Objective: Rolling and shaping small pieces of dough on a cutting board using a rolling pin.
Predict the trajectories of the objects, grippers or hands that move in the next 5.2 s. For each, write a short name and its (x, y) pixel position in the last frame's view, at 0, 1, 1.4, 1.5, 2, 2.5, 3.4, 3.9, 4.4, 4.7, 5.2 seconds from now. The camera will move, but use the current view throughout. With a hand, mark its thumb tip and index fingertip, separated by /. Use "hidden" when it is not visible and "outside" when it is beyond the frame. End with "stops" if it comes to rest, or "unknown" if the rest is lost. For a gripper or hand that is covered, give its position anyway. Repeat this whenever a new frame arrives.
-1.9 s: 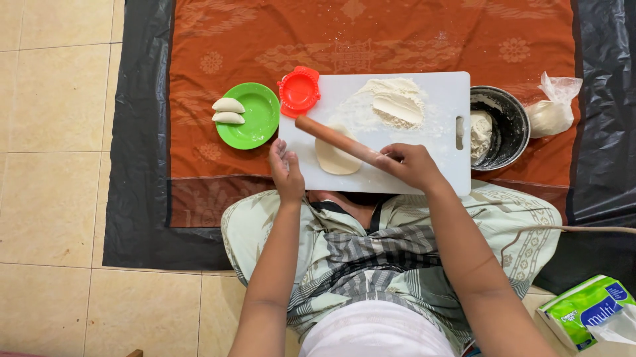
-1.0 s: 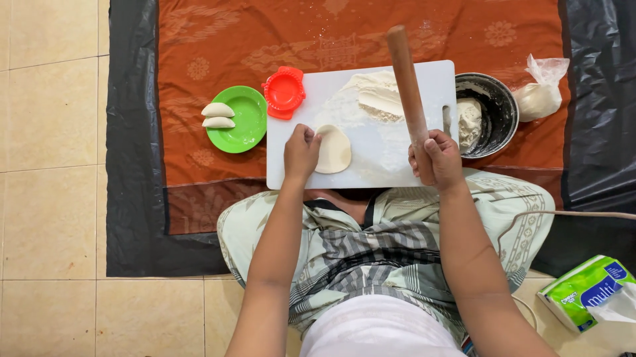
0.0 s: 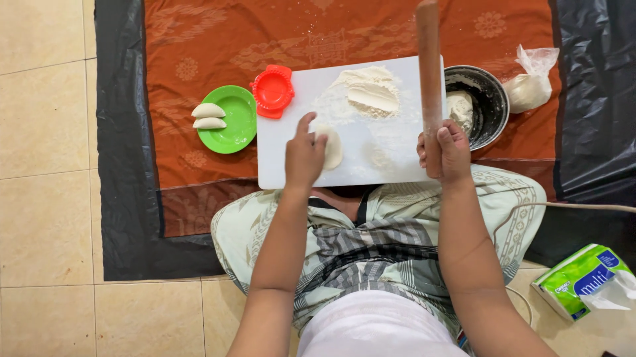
wooden rolling pin: (430, 89) (409, 129) (388, 125) (392, 120) (394, 140) (392, 131) (391, 124) (387, 144) (386, 122) (380, 143) (384, 123)
flat round dough wrapper: (327, 148) (387, 136) stops
left hand: (327, 139)/(316, 115) (379, 155)/(354, 133) (382, 114)/(366, 93) (382, 101)/(365, 79) (384, 137)/(364, 111) (377, 120)/(359, 98) (377, 124)/(357, 99) (374, 163)/(353, 131) (371, 121)/(347, 96) (365, 165)/(345, 131) (319, 155)/(307, 135)
right hand: (446, 127)/(441, 128) (433, 158)/(441, 143) (416, 108)/(422, 92) (419, 88)/(428, 74) (428, 125)/(433, 102) (421, 115)/(434, 91) (422, 89)/(436, 67) (417, 138)/(429, 113) (415, 78)/(432, 60) (413, 147)/(416, 126) (415, 137)/(419, 120)

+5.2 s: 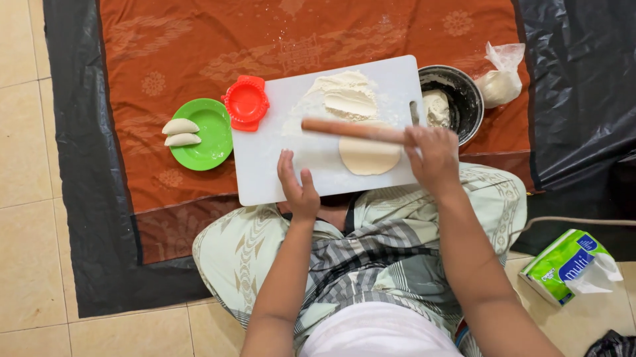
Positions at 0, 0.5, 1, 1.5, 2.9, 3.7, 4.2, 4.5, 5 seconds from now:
wooden rolling pin: (370, 133) (354, 98) (353, 102) (353, 102) (352, 105) (352, 101) (354, 97) (356, 97) (351, 95)
left hand: (308, 170)/(294, 150) (323, 168)/(310, 153) (329, 168)/(320, 156) (335, 169)/(326, 159) (340, 169)/(332, 161) (313, 119)/(308, 99) (317, 116)/(313, 92) (318, 115)/(314, 92) (311, 100)/(307, 101)
right hand: (400, 145)/(403, 129) (382, 113)/(383, 96) (385, 114)/(387, 100) (384, 115)/(388, 101) (384, 119)/(387, 100) (384, 107)/(384, 91) (352, 115)/(361, 83) (348, 112)/(358, 85) (332, 127)/(345, 89)

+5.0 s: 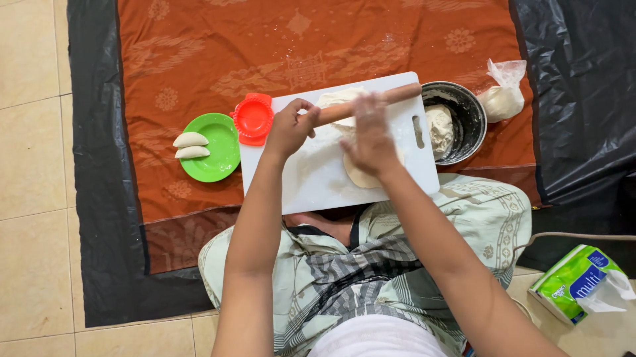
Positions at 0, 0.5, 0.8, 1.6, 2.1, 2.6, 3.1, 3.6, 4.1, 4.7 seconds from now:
wooden rolling pin: (358, 107) (355, 112) (363, 143) (373, 138) (377, 168) (407, 134) (409, 132) (418, 125) (410, 147) (374, 147)
flat round dough wrapper: (370, 165) (370, 165) (370, 165) (370, 165) (370, 165) (370, 165) (388, 162) (371, 144) (384, 165) (384, 165)
left hand: (318, 112)/(314, 113) (315, 114)/(316, 135) (325, 149)/(322, 165) (355, 127)/(333, 104) (369, 200)/(348, 169) (381, 178)/(361, 152) (375, 161)/(361, 159) (384, 152)/(376, 153) (380, 190)/(378, 179) (359, 128)/(335, 108)
right hand: (338, 139)/(352, 101) (348, 136)/(355, 102) (393, 149)/(397, 120) (390, 101)/(398, 79) (414, 177)/(409, 149) (436, 153)/(440, 132) (437, 148)/(441, 131) (443, 146)/(449, 130) (444, 162)/(443, 147) (394, 113)/(403, 86)

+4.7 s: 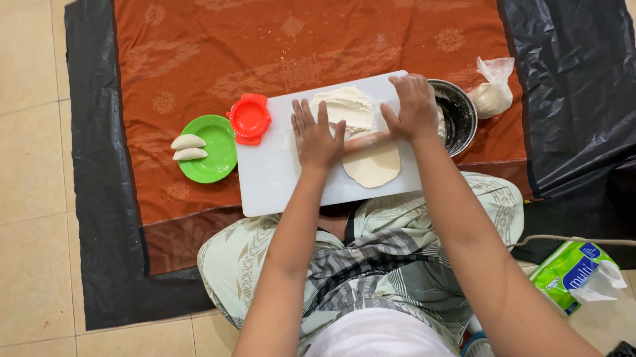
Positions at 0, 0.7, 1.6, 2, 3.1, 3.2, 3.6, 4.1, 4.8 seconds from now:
wooden rolling pin: (364, 142) (370, 173) (350, 109) stops
flat round dough wrapper: (372, 161) (372, 161) (372, 161) (374, 157) (413, 135) (407, 132) (335, 162) (320, 161) (323, 166)
red plastic dumpling mold: (249, 118) (249, 118) (249, 118) (251, 115) (336, 157) (325, 162) stops
left hand: (347, 123)/(323, 105) (352, 197)/(335, 166) (326, 176)/(325, 167) (273, 136)/(259, 123) (344, 176)/(331, 161) (348, 177)/(332, 159) (325, 160)/(316, 157) (313, 164)/(301, 162) (303, 164)/(302, 164)
right hand: (381, 107)/(389, 79) (399, 181)/(399, 161) (394, 145)/(400, 132) (389, 149)/(395, 135) (435, 122)/(435, 115) (430, 124)/(428, 115) (360, 147)/(365, 123) (347, 150)/(359, 136) (349, 154)/(356, 139)

